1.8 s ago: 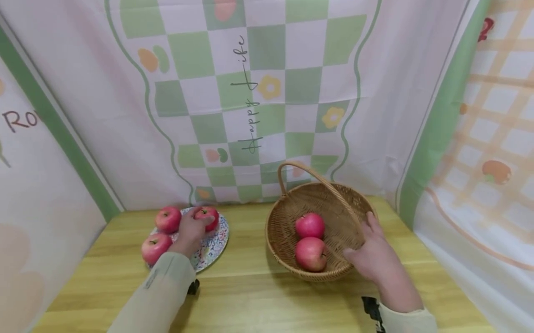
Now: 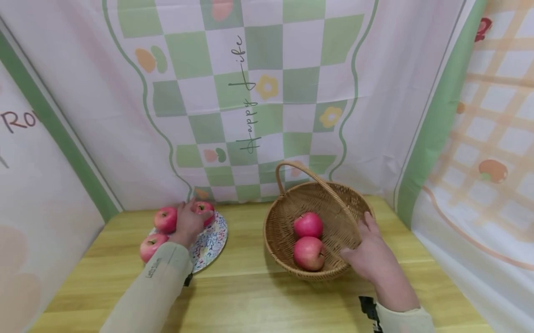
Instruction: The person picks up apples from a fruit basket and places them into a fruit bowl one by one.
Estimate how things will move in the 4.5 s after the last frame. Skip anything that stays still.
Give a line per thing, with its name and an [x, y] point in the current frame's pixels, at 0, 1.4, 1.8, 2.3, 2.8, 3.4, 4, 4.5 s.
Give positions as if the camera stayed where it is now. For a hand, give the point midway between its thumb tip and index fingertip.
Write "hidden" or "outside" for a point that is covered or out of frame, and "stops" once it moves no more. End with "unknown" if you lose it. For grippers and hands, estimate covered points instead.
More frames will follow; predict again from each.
left hand: [213, 204] [282, 215] [301, 236] [316, 245] [323, 244] [330, 249] [332, 254] [331, 257]
right hand: [364, 235] [358, 235] [353, 235] stops

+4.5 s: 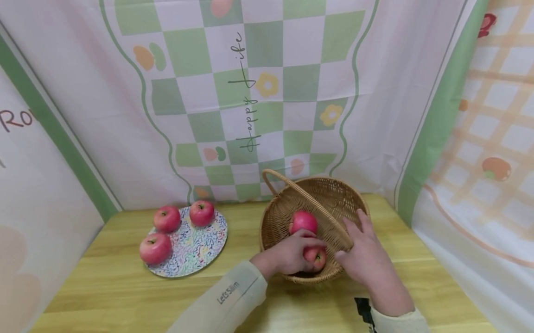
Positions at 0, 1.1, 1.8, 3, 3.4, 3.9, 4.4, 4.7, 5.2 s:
red and yellow apple: [313, 256] [317, 249] [309, 246] [203, 242] [201, 240] [200, 238] [198, 237] [203, 235] [211, 231]
left hand: [332, 256] [334, 243] [325, 238] [218, 234] [216, 230] [214, 229] [209, 227] [213, 226] [220, 223]

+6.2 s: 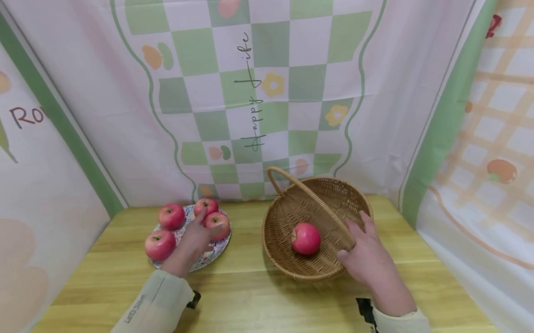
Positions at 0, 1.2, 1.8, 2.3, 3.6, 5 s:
red apple: [305, 238] [305, 238] [306, 238] [312, 246] [313, 255] [309, 237]
left hand: [225, 216] [310, 223] [319, 230] [327, 242] [334, 249] [329, 231]

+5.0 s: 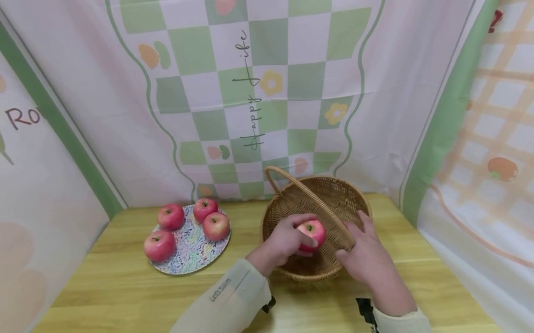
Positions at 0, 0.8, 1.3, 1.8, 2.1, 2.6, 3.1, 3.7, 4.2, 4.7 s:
red apple: [310, 236] [272, 257] [200, 265] [188, 257] [190, 254] stops
wicker basket with handle: [316, 228] [317, 228] [316, 228] [316, 228] [316, 229] [316, 228] [316, 228] [330, 224] [371, 203] [376, 203]
left hand: [329, 230] [288, 252] [218, 258] [202, 249] [203, 246] [208, 242] [204, 241] [201, 242] [206, 240] [213, 252]
right hand: [350, 235] [350, 236] [349, 236] [349, 237] [349, 236] [349, 236] [349, 236] [377, 229] [409, 221] [406, 227]

